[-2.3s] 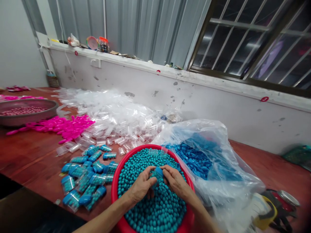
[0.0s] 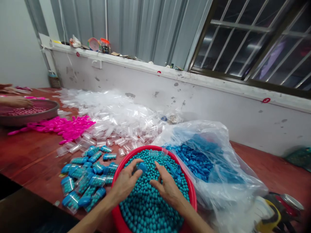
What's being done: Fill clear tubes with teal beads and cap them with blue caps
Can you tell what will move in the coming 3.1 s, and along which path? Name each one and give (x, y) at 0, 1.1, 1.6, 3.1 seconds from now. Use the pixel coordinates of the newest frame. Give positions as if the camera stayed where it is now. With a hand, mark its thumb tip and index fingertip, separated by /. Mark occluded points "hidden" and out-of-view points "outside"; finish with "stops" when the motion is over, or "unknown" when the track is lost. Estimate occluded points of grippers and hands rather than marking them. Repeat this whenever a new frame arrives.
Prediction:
left hand: (142, 171)/(144, 162) (144, 185)/(147, 185) (153, 183)/(155, 183) (151, 179)/(149, 181)
right hand: (152, 181)/(153, 162) (162, 184)/(160, 175) (161, 184)/(157, 180) (163, 183)/(157, 178)

